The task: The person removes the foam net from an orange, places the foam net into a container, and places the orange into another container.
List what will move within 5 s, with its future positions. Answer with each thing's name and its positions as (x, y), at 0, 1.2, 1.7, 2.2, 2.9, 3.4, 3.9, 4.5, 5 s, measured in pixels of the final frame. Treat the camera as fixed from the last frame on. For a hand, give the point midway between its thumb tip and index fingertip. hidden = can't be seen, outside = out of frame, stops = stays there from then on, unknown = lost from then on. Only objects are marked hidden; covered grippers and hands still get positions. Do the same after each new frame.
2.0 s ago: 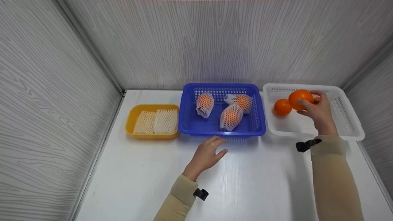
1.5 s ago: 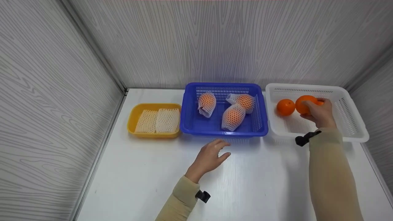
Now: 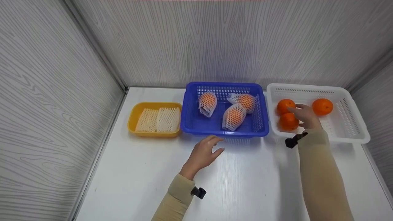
orange: (235, 116) (235, 116) (235, 116) (235, 116) (234, 116) (233, 116) (235, 111) (235, 106) (233, 122)
white foam net: (234, 118) (234, 118) (234, 118) (234, 118) (232, 118) (232, 118) (234, 112) (235, 106) (234, 122)
left hand: (221, 141) (189, 126) stops
right hand: (288, 104) (258, 98) (240, 97) (236, 101) (239, 106) (232, 111) (233, 106) (236, 97) (235, 111)

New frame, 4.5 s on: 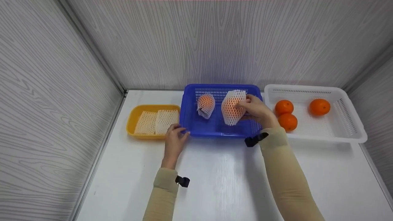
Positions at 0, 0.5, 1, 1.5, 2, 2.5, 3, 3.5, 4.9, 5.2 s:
orange: (233, 107) (231, 123) (230, 142) (229, 156) (226, 161) (224, 165) (223, 168) (223, 165) (223, 170) (224, 169)
white foam net: (233, 107) (231, 123) (230, 142) (229, 156) (226, 162) (224, 166) stops
left hand: (185, 128) (186, 128) (190, 133) (214, 151) (219, 154) (219, 159) (217, 159) (213, 155) (219, 157) (220, 158)
right hand: (234, 99) (233, 112) (232, 133) (230, 148) (226, 157) (224, 160) (226, 158) (229, 154) (226, 157) (226, 156)

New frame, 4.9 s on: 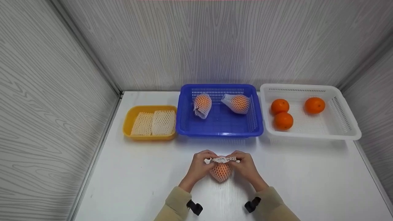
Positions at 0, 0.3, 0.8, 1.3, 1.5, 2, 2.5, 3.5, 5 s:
white foam net: (221, 168) (221, 166) (222, 166) (222, 165) (222, 164) (223, 163) (222, 161) (212, 147) (144, 120)
left hand: (216, 157) (217, 157) (217, 159) (217, 158) (217, 159) (218, 158) (215, 157) (207, 145) (136, 113)

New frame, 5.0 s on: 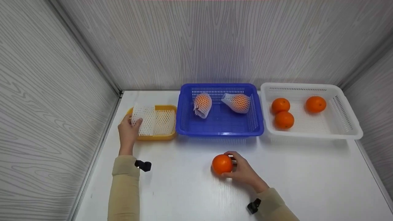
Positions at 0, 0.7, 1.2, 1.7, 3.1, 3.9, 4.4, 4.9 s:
orange: (222, 164) (222, 163) (222, 163) (222, 163) (237, 148) (270, 125) (290, 114) (295, 107)
left hand: (136, 113) (135, 114) (142, 123) (149, 127) (170, 120) (206, 131) (228, 138) (245, 142)
right hand: (220, 161) (220, 161) (220, 161) (220, 161) (237, 143) (270, 118) (289, 105) (295, 98)

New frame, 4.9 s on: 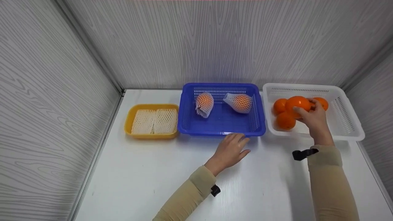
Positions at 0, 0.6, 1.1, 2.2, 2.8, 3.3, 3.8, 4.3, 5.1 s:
orange: (298, 107) (301, 108) (306, 111) (303, 121) (307, 115) stops
left hand: (247, 141) (260, 140) (267, 139) (265, 140) (265, 140) (254, 135) (236, 132) (210, 127) (184, 125)
right hand: (297, 99) (301, 99) (305, 102) (303, 110) (306, 105) (298, 95) (276, 99) (262, 101) (243, 99)

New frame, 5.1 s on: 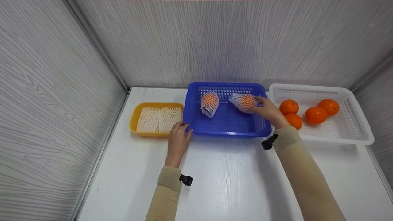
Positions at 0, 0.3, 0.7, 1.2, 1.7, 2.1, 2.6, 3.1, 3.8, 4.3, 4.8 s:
orange: (247, 103) (247, 103) (247, 102) (246, 105) (245, 113) (243, 116) (242, 119) (240, 114) (238, 132) (232, 151) (226, 156)
white foam net: (244, 103) (243, 103) (242, 102) (241, 105) (239, 112) (237, 116) (236, 117) (236, 111) (233, 129) (228, 149) (223, 153)
left hand: (188, 124) (188, 125) (188, 125) (188, 124) (188, 124) (188, 125) (188, 124) (188, 125) (189, 128) (197, 142) (213, 158)
right hand: (249, 100) (246, 97) (242, 96) (244, 100) (246, 106) (242, 109) (239, 110) (238, 106) (235, 124) (231, 144) (226, 150)

